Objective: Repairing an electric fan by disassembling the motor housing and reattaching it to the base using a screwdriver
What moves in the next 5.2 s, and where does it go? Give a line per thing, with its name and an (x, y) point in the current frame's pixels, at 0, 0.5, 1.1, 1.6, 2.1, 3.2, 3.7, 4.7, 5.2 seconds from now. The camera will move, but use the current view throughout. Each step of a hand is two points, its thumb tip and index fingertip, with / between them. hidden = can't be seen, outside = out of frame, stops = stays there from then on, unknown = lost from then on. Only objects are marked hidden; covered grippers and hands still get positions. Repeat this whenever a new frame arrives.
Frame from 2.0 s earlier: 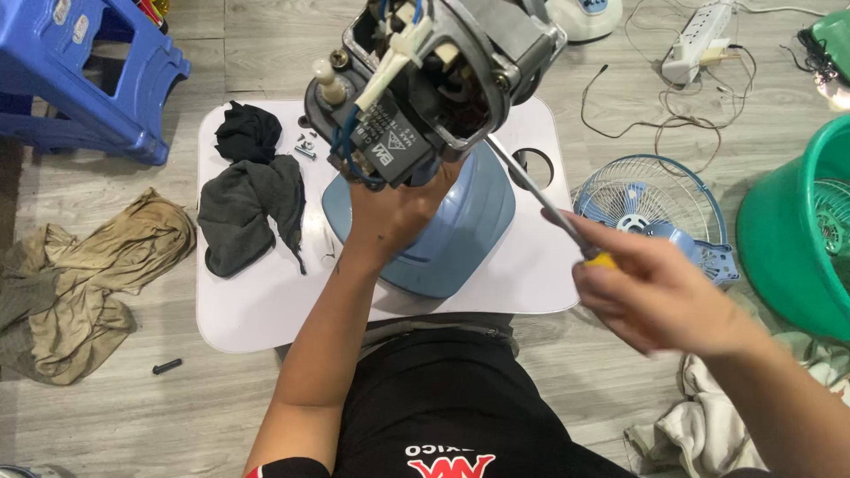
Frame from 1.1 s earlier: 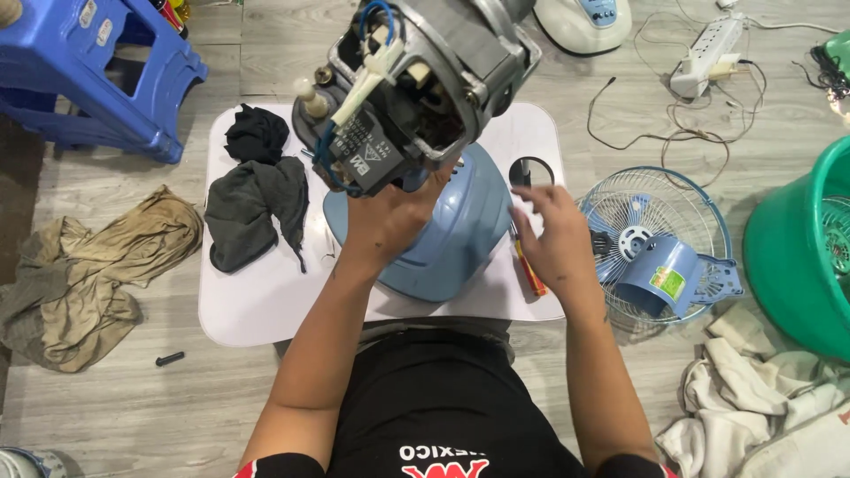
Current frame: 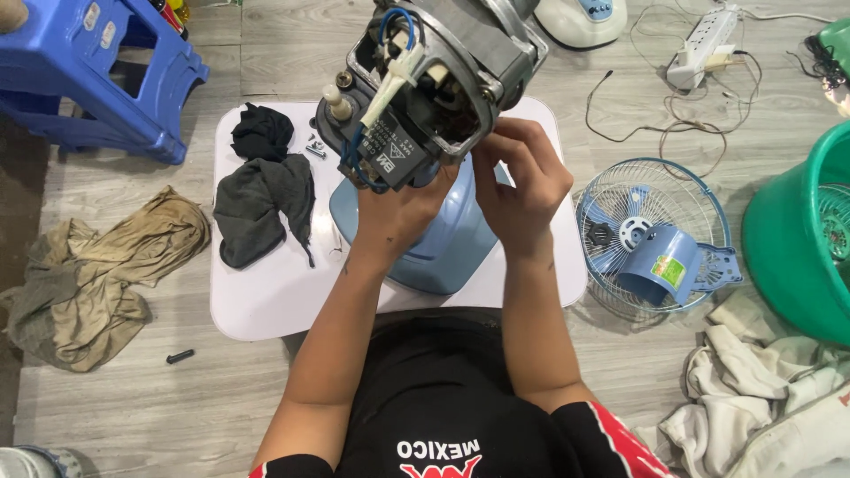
blue fan base with stand: (441, 242) (450, 229) (443, 221) (435, 231) (445, 213) (405, 186) (424, 197) stops
metal fan motor: (428, 82) (420, 70) (437, 29) (462, 26) hidden hidden hidden hidden hidden
red and yellow screwdriver: hidden (527, 257) (611, 272) (492, 297) (415, 260) (310, 140) (352, 158) (247, 142) (255, 132)
left hand: (449, 154)/(458, 133) (465, 162)/(454, 136) (423, 154)/(473, 105) (423, 169)/(410, 83) (406, 288)/(404, 271) (312, 161)/(300, 132) (360, 175)/(344, 149) (255, 155)/(220, 129) (263, 149)/(227, 120)
right hand: (480, 126)/(475, 137) (527, 265)/(540, 237) (596, 273)/(580, 248) (491, 293)/(479, 259) (439, 273)/(449, 215) (401, 224)/(406, 179) (441, 192)/(522, 88) (409, 157)/(425, 102) (406, 157)/(425, 104)

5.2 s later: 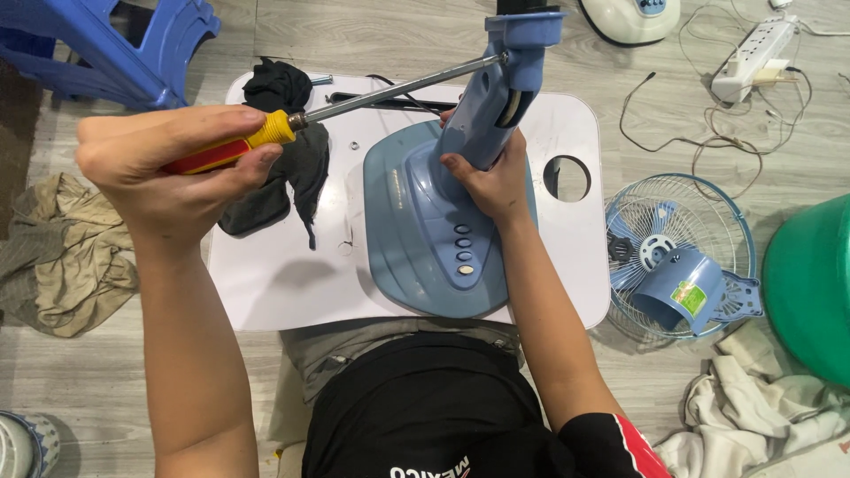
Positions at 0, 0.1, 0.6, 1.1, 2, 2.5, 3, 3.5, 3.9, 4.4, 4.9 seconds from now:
red and yellow screwdriver: (276, 126) (276, 126) (273, 120) (260, 89) (253, 81) (245, 77) (251, 77) (251, 75) (249, 73) (271, 99) (319, 159)
left hand: (284, 145)/(246, 111) (281, 144)/(244, 110) (281, 136)/(248, 99) (279, 121)/(232, 55) (267, 93)/(221, 26) (248, 78)/(200, 21) (261, 122)/(184, 1) (268, 105)/(186, 16) (242, 46)/(200, 38) (257, 88)/(239, 96) (337, 183)/(321, 192)
right hand: (437, 161)/(464, 103) (437, 161)/(463, 104) (437, 161)/(462, 102) (439, 158)/(462, 104) (440, 159)/(463, 111) (441, 162)/(464, 112) (443, 163)/(466, 111) (443, 157)/(468, 119) (443, 156)/(466, 121) (442, 158)/(469, 117) (440, 154)/(473, 105)

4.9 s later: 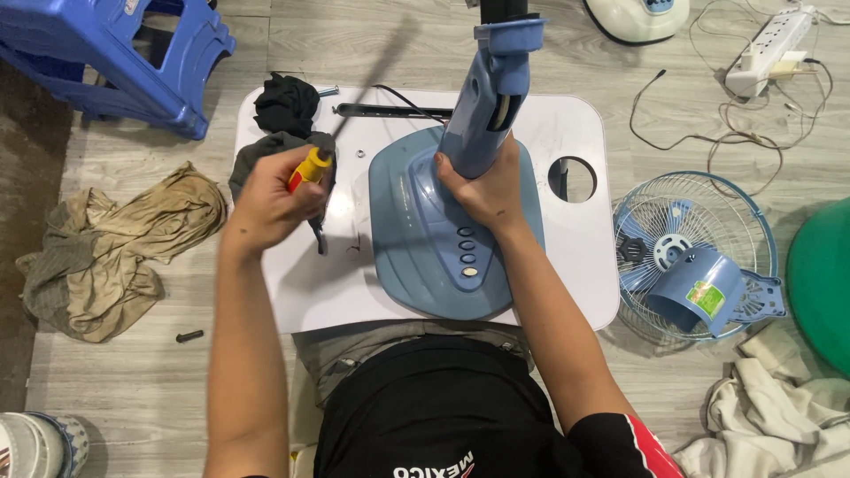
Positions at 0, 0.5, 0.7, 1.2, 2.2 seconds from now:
blue fan base with stand: (454, 210) (448, 202) (444, 205) (428, 209) (455, 203)
red and yellow screwdriver: (316, 162) (231, 238) (149, 290) (188, 335) (245, 299)
left hand: (334, 185)/(320, 194) (265, 222)/(261, 237) (178, 269)/(182, 281) (197, 328)/(199, 325) (236, 306)/(232, 297)
right hand: (437, 154)/(469, 105) (433, 158)/(464, 109) (436, 157)/(459, 119) (439, 158)/(455, 111) (470, 163)/(490, 110)

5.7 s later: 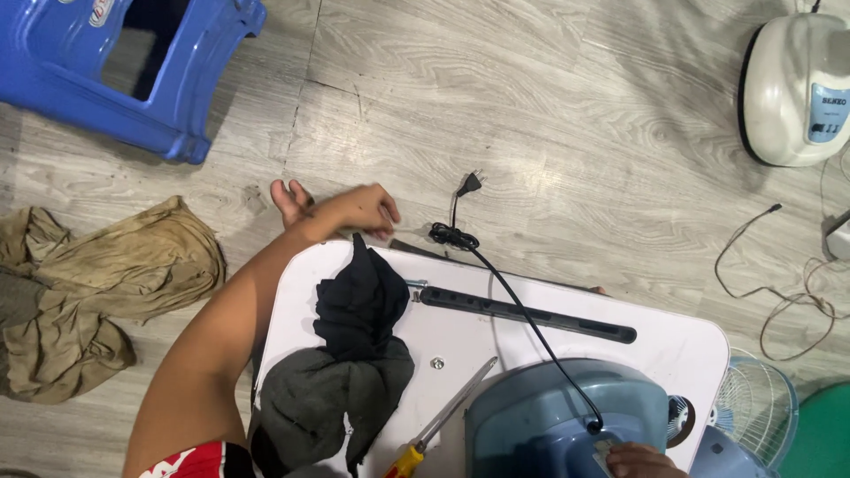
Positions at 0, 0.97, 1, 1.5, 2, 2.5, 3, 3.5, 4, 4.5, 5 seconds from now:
blue fan base with stand: (568, 425) (557, 462) (557, 465) (549, 463) (553, 460) (546, 455) (541, 464) (533, 466) (542, 470) stops
metal fan motor: hidden (847, 444) (847, 444) (835, 412) (841, 413) (814, 424) (821, 398) (829, 418) (834, 402) (842, 386) (836, 380)
dark grey cloth: (329, 405) (308, 416) (300, 424) (321, 385) (362, 415) (336, 388) (326, 404) (326, 404) (250, 437) outside outside
black cloth: (360, 303) (326, 330) (313, 337) (319, 323) (286, 328) (286, 328) (286, 328) (286, 328) (255, 347) (228, 354) (228, 354)
small screw: hidden hidden hidden hidden hidden hidden hidden hidden (415, 387) (399, 359) (381, 328)
left hand: (386, 231)/(394, 224) (306, 383)/(308, 358) (286, 393)/(286, 366) (304, 373)/(298, 351) (425, 339)/(434, 319) (326, 425)/(341, 388) (252, 443)/(227, 410) (283, 450)/(270, 449) (337, 386)/(350, 367) (417, 390)/(432, 379) (378, 326)/(389, 316)
right hand: (627, 477)/(619, 470) outside/(657, 442) outside/(655, 443) outside/(641, 428) outside/(648, 429) outside/(647, 427) (576, 472)/(641, 415) outside/(622, 405) outside/(624, 412) outside/(618, 405) outside/(616, 410)

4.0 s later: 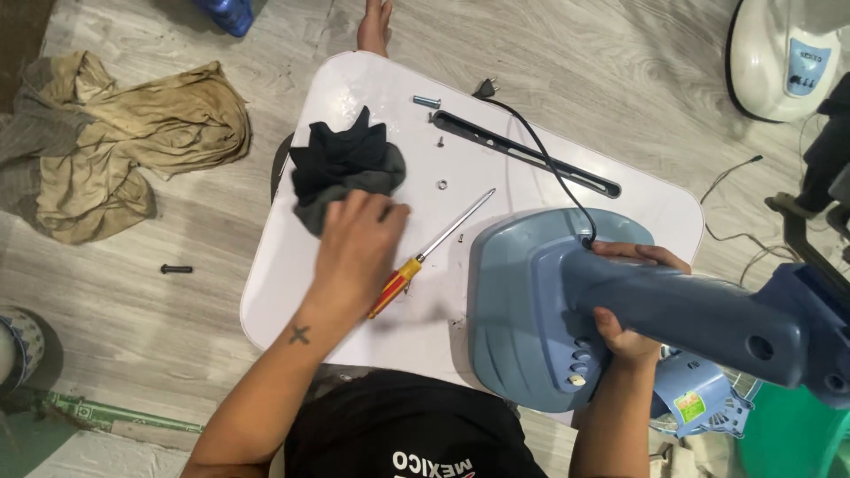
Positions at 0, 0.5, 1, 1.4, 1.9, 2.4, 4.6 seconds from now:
blue fan base with stand: (568, 303) (573, 304) (569, 301) (567, 299) (562, 296) (566, 300) (589, 137)
metal fan motor: (823, 186) (830, 177) (826, 177) (820, 185) (809, 180) (796, 182) hidden
red and yellow screwdriver: (410, 268) (410, 268) (410, 268) (410, 268) (434, 239) (476, 64) (476, 64)
black cloth: (341, 154) (327, 143) stops
small screw: (460, 238) (458, 210) (456, 172) (454, 127) outside stops
left hand: (390, 231)/(405, 213) (455, 253)/(470, 241) (436, 174)/(446, 165) (427, 148)/(429, 140) (424, 277)/(426, 243) (387, 258)/(397, 237) (441, 211)/(439, 205)
right hand: (587, 307)/(645, 249) (582, 305)/(639, 245) (576, 309)/(638, 249) (574, 311)/(632, 248) (573, 319)/(621, 251) (588, 308)/(642, 240) (670, 56)/(721, 28)

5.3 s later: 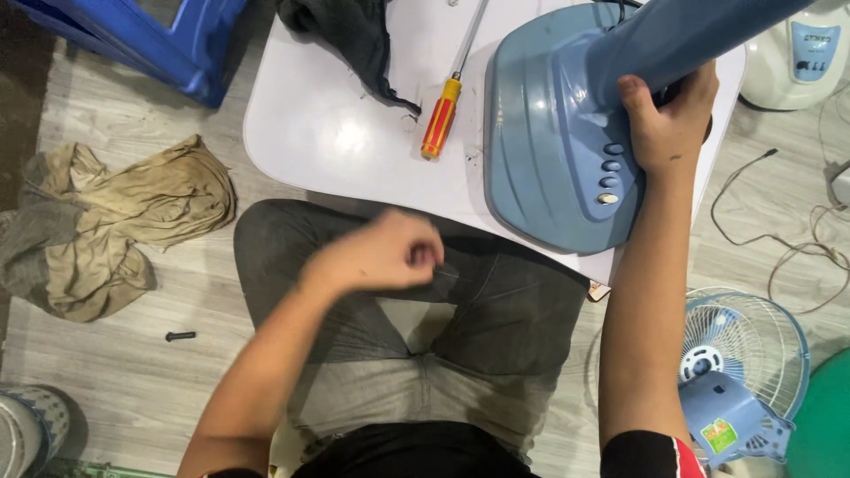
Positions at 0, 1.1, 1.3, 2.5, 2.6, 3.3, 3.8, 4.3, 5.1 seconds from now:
blue fan base with stand: (584, 119) (583, 175) (583, 175) (598, 197) (591, 190) (608, 256) (647, 283) (639, 313) (610, 298)
metal fan motor: hidden hidden hidden outside outside (579, 20) (710, 22) (735, 140) (715, 217)
white lap table: (398, 139) (448, 172) (449, 180) (467, 149) (467, 149) (467, 149) (439, 215) (439, 275) (457, 264)
left hand: (425, 267)/(434, 263) (260, 165)/(247, 131) (253, 170)/(240, 137) (560, 249)/(565, 194) (543, 247)/(531, 183) (489, 372)/(534, 284) (263, 193)/(249, 159) (277, 262)/(264, 231) outside
right hand: (617, 80)/(660, 46) (665, 241)/(680, 212) (654, 270)/(659, 263) (635, 224)/(698, 199) (632, 231)/(695, 207) (631, 64)/(639, 25) (835, 139)/outside (795, 306)/outside outside

